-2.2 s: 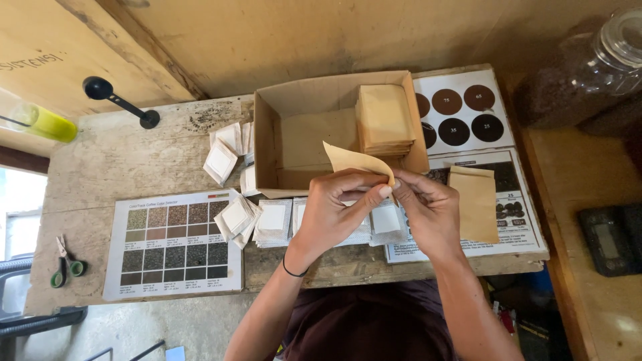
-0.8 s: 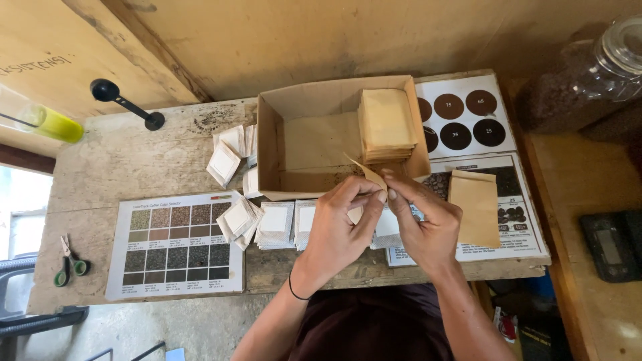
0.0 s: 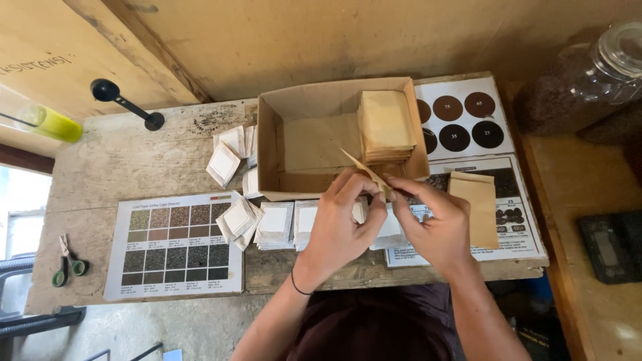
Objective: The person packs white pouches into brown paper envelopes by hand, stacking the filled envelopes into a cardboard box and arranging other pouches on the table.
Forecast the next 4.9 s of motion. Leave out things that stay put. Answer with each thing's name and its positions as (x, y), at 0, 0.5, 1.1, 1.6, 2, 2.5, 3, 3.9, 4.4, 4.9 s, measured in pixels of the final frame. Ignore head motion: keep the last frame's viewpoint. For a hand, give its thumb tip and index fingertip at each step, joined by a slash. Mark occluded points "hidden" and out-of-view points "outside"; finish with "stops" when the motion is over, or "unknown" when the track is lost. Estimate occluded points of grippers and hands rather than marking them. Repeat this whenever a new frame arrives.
brown paper envelope: (367, 171) (382, 166) (373, 176) (369, 180) (371, 182) (381, 177) (379, 177) (342, 172) (347, 166) (346, 165)
left hand: (378, 195)/(377, 197) (345, 169)/(332, 152) (327, 174)/(335, 177) (327, 175)/(331, 173) (327, 176)/(333, 174) (335, 179)/(338, 168) (332, 175)/(336, 172) (333, 152)/(336, 138) (341, 147)/(358, 152) (340, 143)/(347, 146)
right hand: (397, 191)/(389, 183) (426, 181)/(415, 174) (410, 184)/(410, 187) (408, 186)/(408, 184) (414, 185)/(408, 186) (415, 189)/(413, 200) (416, 192)/(410, 201) (319, 244)/(342, 200) (315, 224)/(335, 176) (414, 196)/(412, 191)

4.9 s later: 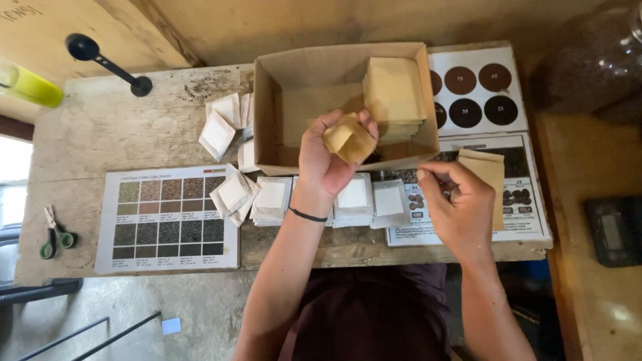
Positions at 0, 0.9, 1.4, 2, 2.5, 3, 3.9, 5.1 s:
white filter pouch: (388, 201) (391, 198) (391, 198) (404, 202) (376, 185) (373, 189) (373, 202) (379, 189)
left hand: (343, 114)/(351, 117) (333, 111)/(335, 106) (334, 112)/(335, 107) (332, 108)/(333, 103) (340, 112)/(332, 88) (337, 112)/(360, 93) (342, 117)/(332, 91) (340, 111)/(369, 97)
right hand: (423, 173)/(421, 168) (383, 213)/(407, 191) (381, 216)/(412, 187) (401, 198)/(409, 202) (382, 177)/(378, 171) (377, 173)/(366, 171) (371, 172)/(358, 177) (368, 162)/(365, 167)

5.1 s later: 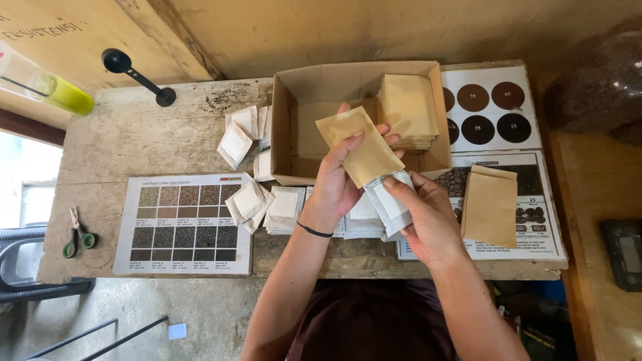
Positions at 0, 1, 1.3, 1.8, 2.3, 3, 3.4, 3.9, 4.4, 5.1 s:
brown paper envelope: (359, 147) (360, 146) (363, 149) (358, 148) (361, 151) (360, 151) (360, 151) (359, 153) (368, 149) (385, 126)
white filter pouch: (392, 203) (393, 201) (394, 204) (388, 204) (388, 206) (383, 203) (384, 201) (384, 200) (405, 205) (407, 179)
left hand: (357, 128)/(384, 114) (360, 127)/(388, 114) (364, 128)/(391, 113) (361, 131)/(388, 113) (364, 139)/(385, 112) (363, 143)/(360, 100) (364, 145)/(380, 110) (367, 148)/(383, 113) (385, 191)/(363, 113) (376, 154)/(366, 140)
right hand: (383, 176)/(379, 181) (372, 175)/(383, 175) (369, 182)/(381, 179) (391, 184)/(391, 186) (391, 194)/(390, 186) (384, 198)/(388, 186) (389, 192)/(395, 181) (382, 198)/(387, 189) (406, 189)/(407, 182) (411, 182)/(413, 185)

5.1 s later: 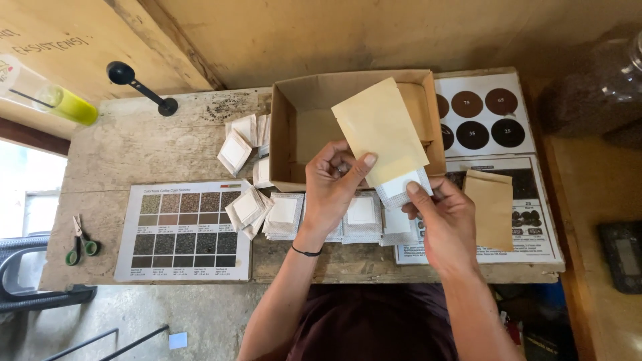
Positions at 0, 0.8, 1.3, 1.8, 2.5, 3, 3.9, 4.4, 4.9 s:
brown paper envelope: (380, 132) (358, 156) (360, 161) (360, 165) (354, 160) (354, 162) (358, 164) (405, 148) (381, 152)
white filter pouch: (402, 183) (383, 201) (384, 206) (381, 209) (369, 188) (358, 194) hidden hidden hidden
left hand: (371, 159)/(362, 146) (354, 144)/(377, 125) (343, 147)/(356, 107) (336, 142)/(350, 105) (338, 131)/(359, 130) (342, 136)/(355, 125) (348, 141)/(361, 125) (391, 172)/(397, 173) (377, 191)/(371, 200)
right hand: (406, 186)/(408, 189) (388, 199)/(386, 197) (386, 202)/(386, 198) (390, 202)/(396, 197) (378, 188)/(374, 180) (378, 193)/(371, 190) (378, 201)/(370, 196) (400, 181)/(400, 183) (389, 182)/(389, 192)

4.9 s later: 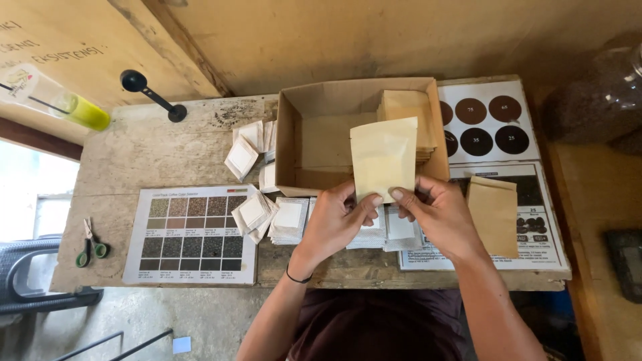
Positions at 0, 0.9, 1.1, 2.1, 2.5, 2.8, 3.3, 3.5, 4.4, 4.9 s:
brown paper envelope: (384, 160) (380, 164) (379, 163) (375, 171) (391, 187) (379, 170) (375, 169) (373, 171) (378, 165) (411, 111)
left hand: (380, 199)/(374, 207) (373, 198)/(370, 213) (373, 198)/(371, 212) (374, 185)/(372, 192) (383, 187)/(377, 200) (373, 176)/(374, 187) (376, 192)/(372, 192) (375, 194)/(370, 195) (377, 180)/(372, 182) (406, 121)/(389, 117)
right hand: (392, 190)/(392, 199) (391, 197)/(388, 207) (391, 194)/(392, 210) (384, 187)/(388, 203) (388, 170)/(389, 183) (379, 194)/(382, 193) (390, 188)/(395, 208) (389, 189)/(394, 209) (399, 181)/(402, 198) (425, 127)/(442, 147)

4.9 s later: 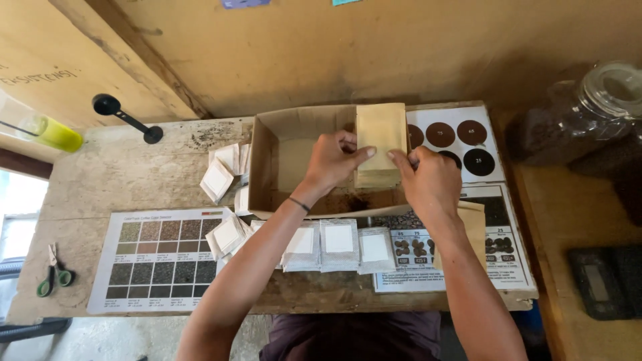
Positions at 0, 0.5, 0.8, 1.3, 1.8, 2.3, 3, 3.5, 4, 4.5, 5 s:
brown paper envelope: (471, 239) (471, 239) (471, 239) (471, 239) (471, 239) (471, 239) (471, 239) (459, 242) (401, 273) (353, 169) (340, 165)
left hand: (374, 147)/(359, 143) (374, 152)/(356, 150) (370, 152)/(365, 129) (366, 174)/(369, 167) (368, 182)/(372, 174) (372, 285)/(387, 283) (401, 294)/(404, 289) (401, 295)/(403, 288) (394, 279)/(388, 275) (323, 192)/(322, 193) (326, 176)/(328, 175)
right hand: (391, 154)/(409, 173) (381, 156)/(381, 146) (385, 163)/(383, 152) (388, 167)/(385, 163) (402, 182)/(387, 170) (437, 258)/(441, 248) (454, 277)/(453, 261) (456, 262)/(462, 266) (421, 270)/(413, 264) (370, 142)/(378, 154) (346, 179)/(332, 169)

